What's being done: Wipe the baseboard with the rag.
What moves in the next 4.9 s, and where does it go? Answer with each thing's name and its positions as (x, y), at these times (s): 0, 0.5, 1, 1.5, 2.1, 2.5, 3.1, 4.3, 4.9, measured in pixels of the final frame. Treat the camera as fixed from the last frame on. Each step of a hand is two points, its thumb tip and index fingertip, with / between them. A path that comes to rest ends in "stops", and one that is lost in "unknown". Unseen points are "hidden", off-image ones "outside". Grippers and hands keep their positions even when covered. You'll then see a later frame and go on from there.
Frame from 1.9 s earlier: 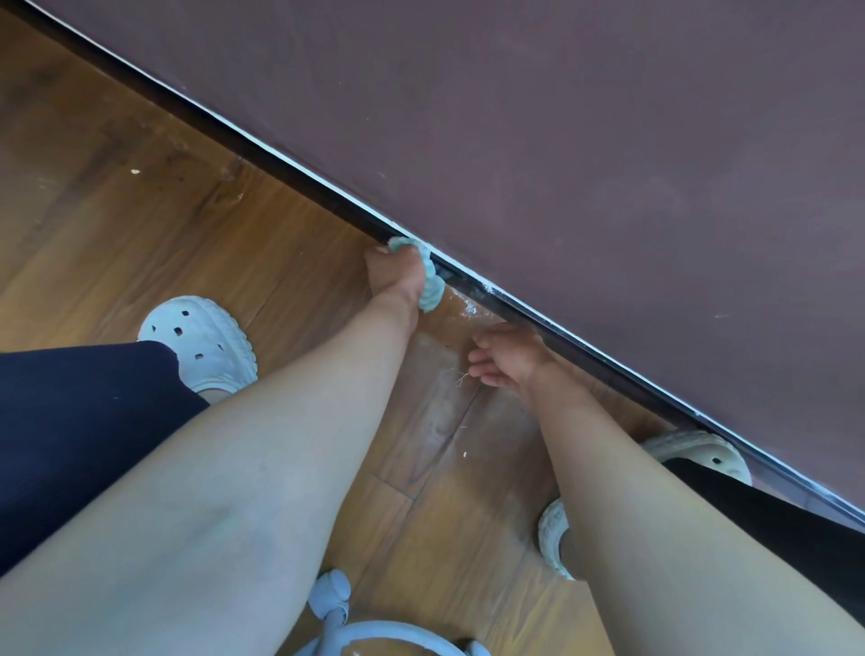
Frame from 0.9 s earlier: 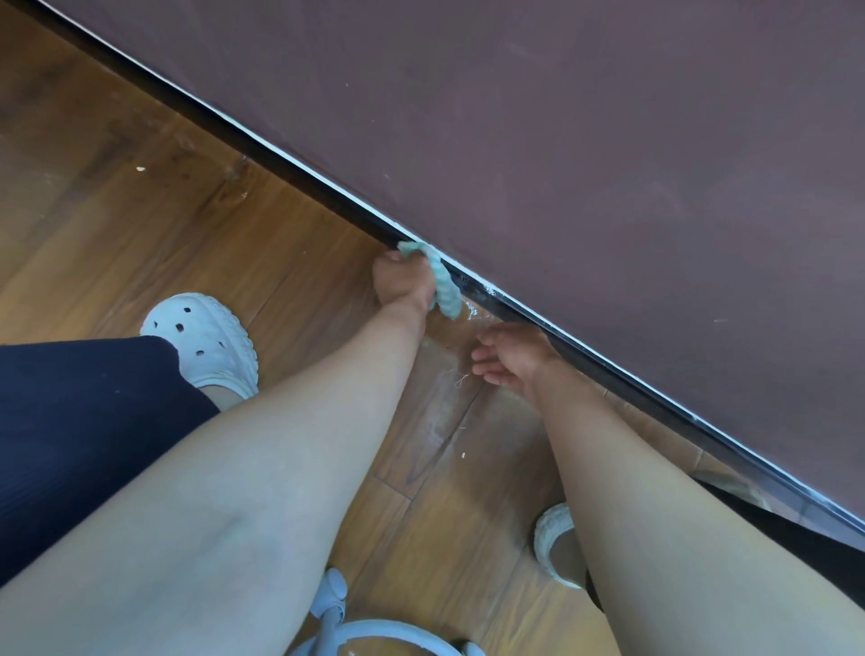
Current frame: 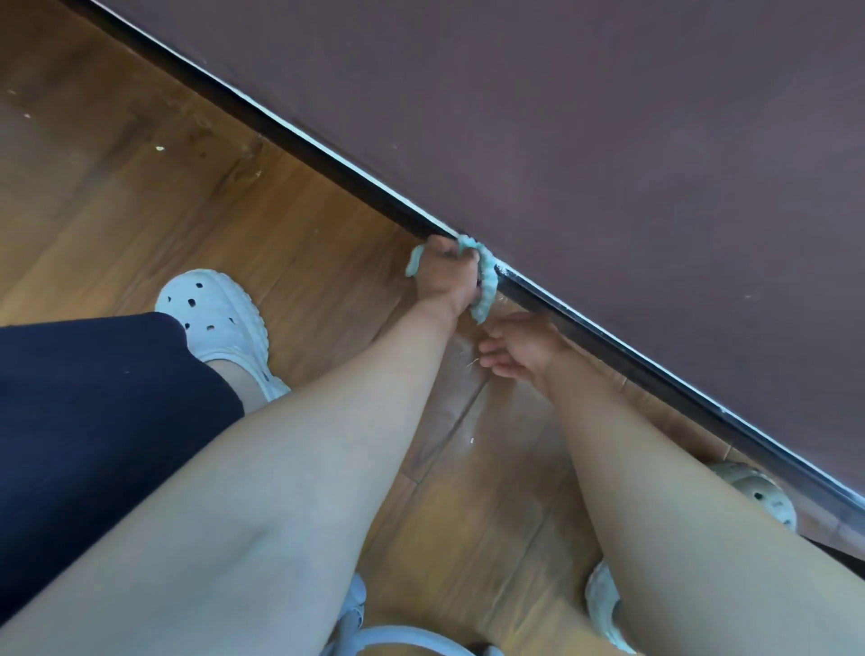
light green rag: (477, 268) (482, 262) (482, 266) (491, 273) (523, 298) (516, 295) (464, 277) (495, 296) (506, 308)
left hand: (471, 250)/(462, 251) (488, 253)/(479, 260) (481, 250)/(475, 253) (491, 256)/(483, 258) (526, 286)/(515, 283) (517, 280)/(507, 280) (463, 302)/(469, 292) (485, 306)/(495, 295) (497, 326)/(512, 305)
right hand: (491, 325)/(488, 329) (524, 342)/(518, 344) (525, 348)/(520, 349) (535, 355)/(528, 357) (542, 355)/(533, 357) (544, 349)/(535, 352) (545, 349)/(532, 349) (550, 358)/(539, 359) (553, 362)/(542, 363)

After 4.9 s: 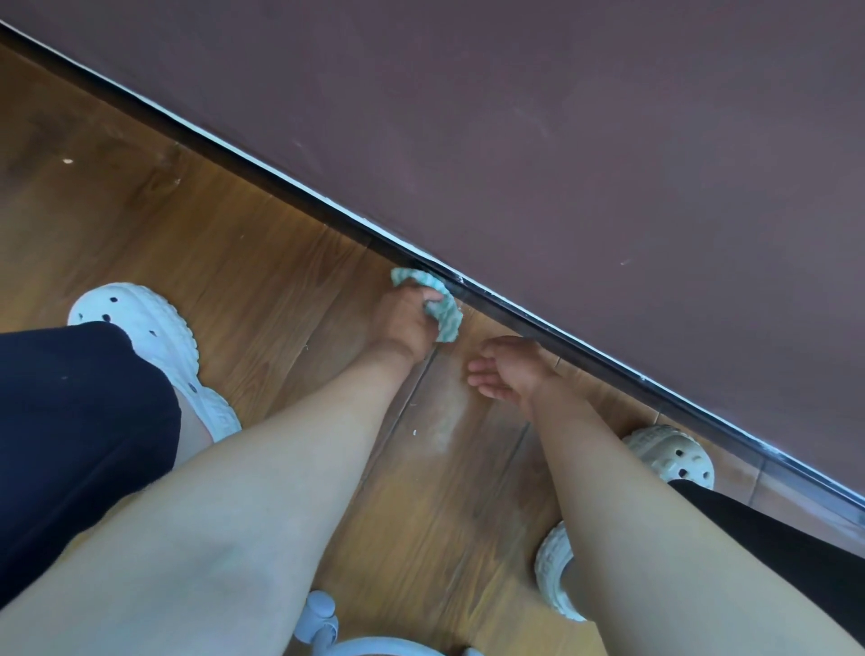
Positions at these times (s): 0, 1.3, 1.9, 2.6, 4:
light green rag: (438, 299) (456, 291) (456, 285) (442, 277) (464, 297)
left hand: (430, 317)/(444, 296) (437, 272)/(430, 274) (445, 270)/(426, 260) (429, 271)/(415, 261) (435, 286)/(412, 294)
right hand: (485, 347)/(476, 349) (490, 355)/(484, 356) (501, 371)/(495, 373) (509, 364)/(502, 365) (514, 375)/(508, 377)

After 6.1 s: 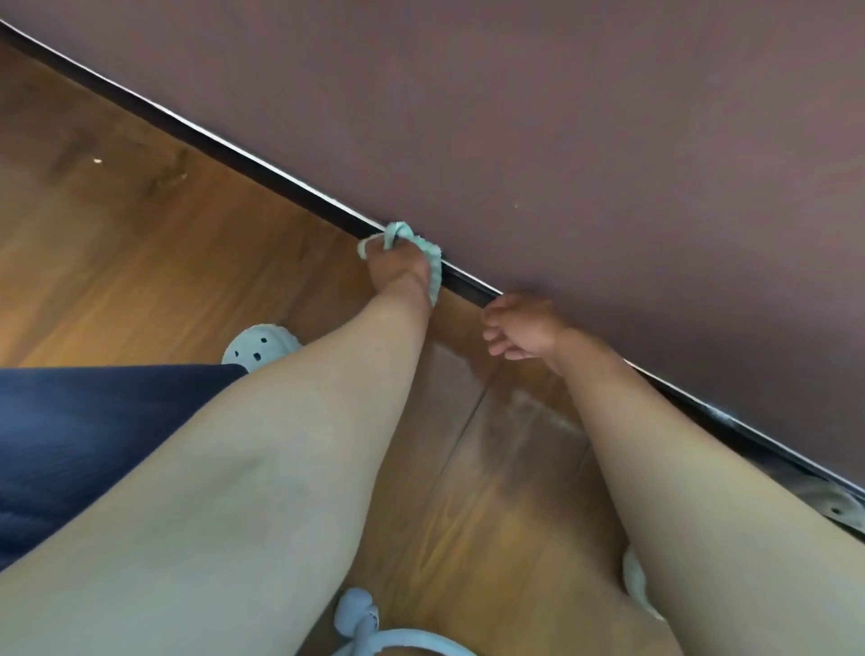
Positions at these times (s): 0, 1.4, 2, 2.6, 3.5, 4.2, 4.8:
light green rag: (420, 253) (483, 300) (456, 280) (445, 280) (475, 305) (488, 312) (496, 308)
left hand: (398, 240)/(403, 248) (474, 283)/(465, 285) (448, 276)/(440, 267) (410, 267)/(422, 268) (452, 290)/(453, 291) (482, 299)/(471, 296) (488, 292)/(473, 294)
right hand: (484, 312)/(481, 316) (529, 351)/(522, 353) (530, 354)/(521, 358) (536, 356)/(531, 357) (551, 363)/(544, 366) stops

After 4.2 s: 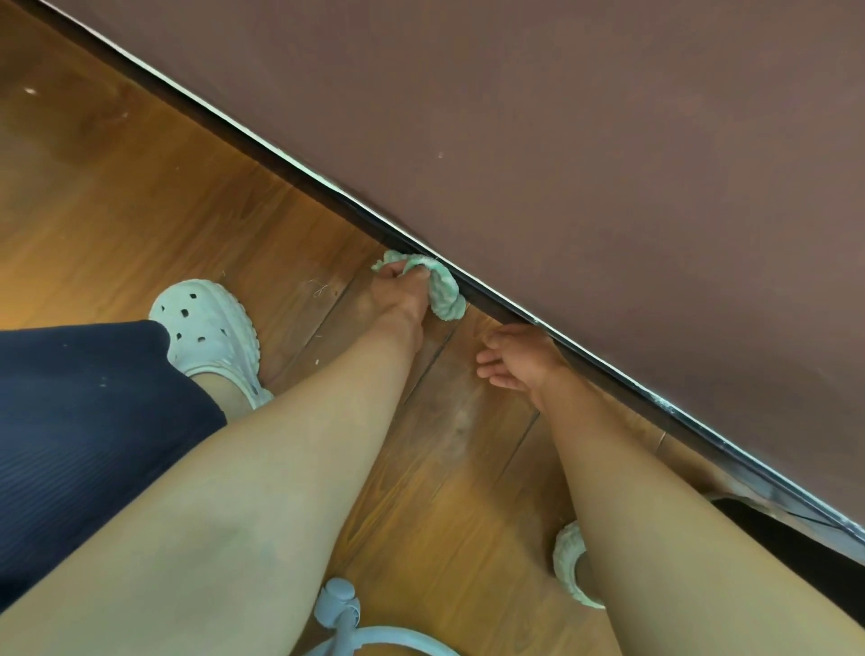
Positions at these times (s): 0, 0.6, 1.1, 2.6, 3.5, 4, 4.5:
light green rag: (437, 281) (443, 277) (444, 263) (474, 284) (492, 299) (484, 292) (476, 292)
left hand: (430, 267)/(420, 263) (436, 259)/(418, 260) (439, 253)/(428, 254) (471, 283)/(455, 273) (493, 300)/(473, 294) (493, 298)/(465, 268) (472, 280)/(458, 273)
right hand: (487, 334)/(483, 336) (493, 335)/(487, 335) (533, 364)/(528, 369) (556, 370)/(548, 372) (557, 379)/(547, 380) (557, 381)/(548, 382) (567, 383)/(562, 386)

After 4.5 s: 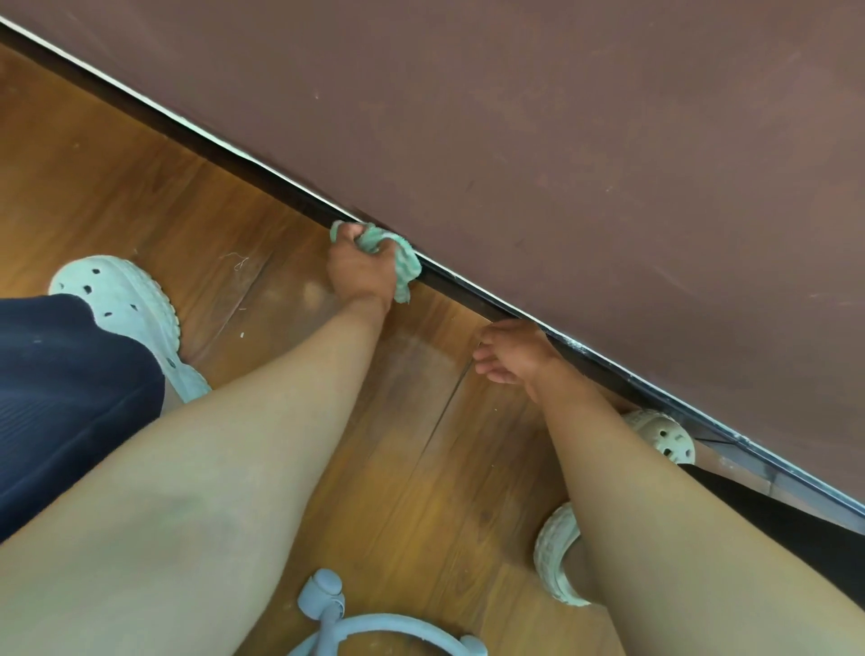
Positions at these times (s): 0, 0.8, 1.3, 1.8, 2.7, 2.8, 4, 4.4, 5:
light green rag: (393, 252) (433, 273) (446, 293) (428, 285) (421, 278) (426, 282) (472, 316) (480, 319) (448, 270)
left hand: (389, 240)/(374, 234) (437, 268)/(426, 262) (435, 284)/(427, 282) (417, 280)/(408, 277) (405, 266)/(398, 261) (407, 273)/(408, 270) (454, 289)/(456, 278) (447, 304)/(465, 305) (450, 266)/(438, 267)
right hand: (485, 332)/(481, 335) (478, 337)/(469, 339) (486, 344)/(480, 349) (488, 348)/(482, 352) (490, 348)/(484, 351) (492, 354)/(487, 358) (528, 347)/(509, 358) (519, 341)/(506, 342) (520, 364)/(520, 361)

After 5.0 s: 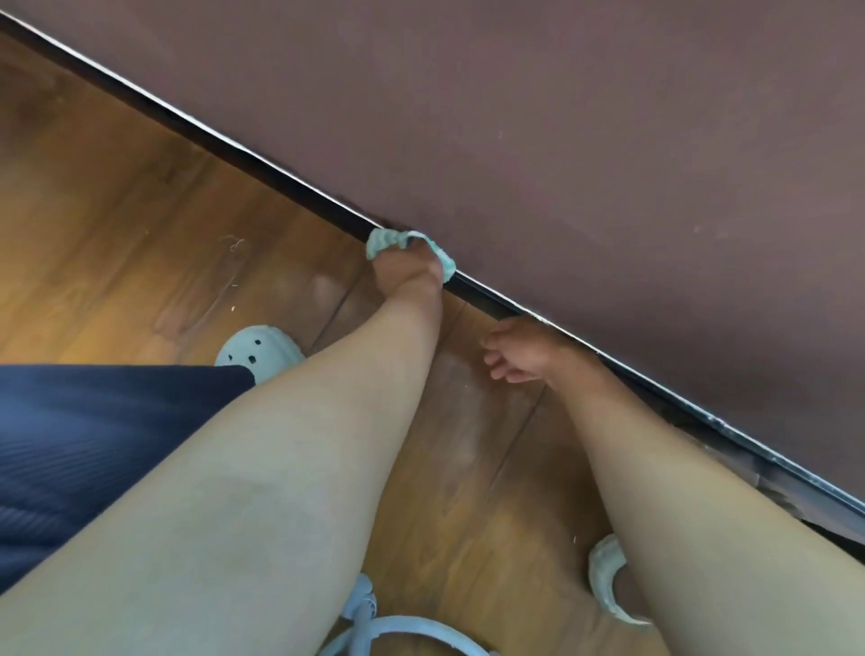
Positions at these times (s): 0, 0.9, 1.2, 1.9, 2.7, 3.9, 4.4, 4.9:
light green rag: (415, 246) (426, 256) (462, 280) (448, 272) (478, 306) (506, 331) (521, 335) (530, 338)
left hand: (414, 241)/(408, 245) (421, 251)/(411, 251) (461, 269)/(449, 277) (445, 258)/(430, 264) (457, 285)/(458, 296) (485, 307)/(489, 313) (492, 313)/(494, 318) (502, 318)/(510, 321)
right hand: (482, 337)/(483, 335) (494, 349)/(493, 349) (506, 346)/(502, 345) (513, 349)/(506, 351) (527, 360)/(521, 363) (534, 364)/(526, 367) (537, 368)/(531, 370) (548, 377)/(542, 377)

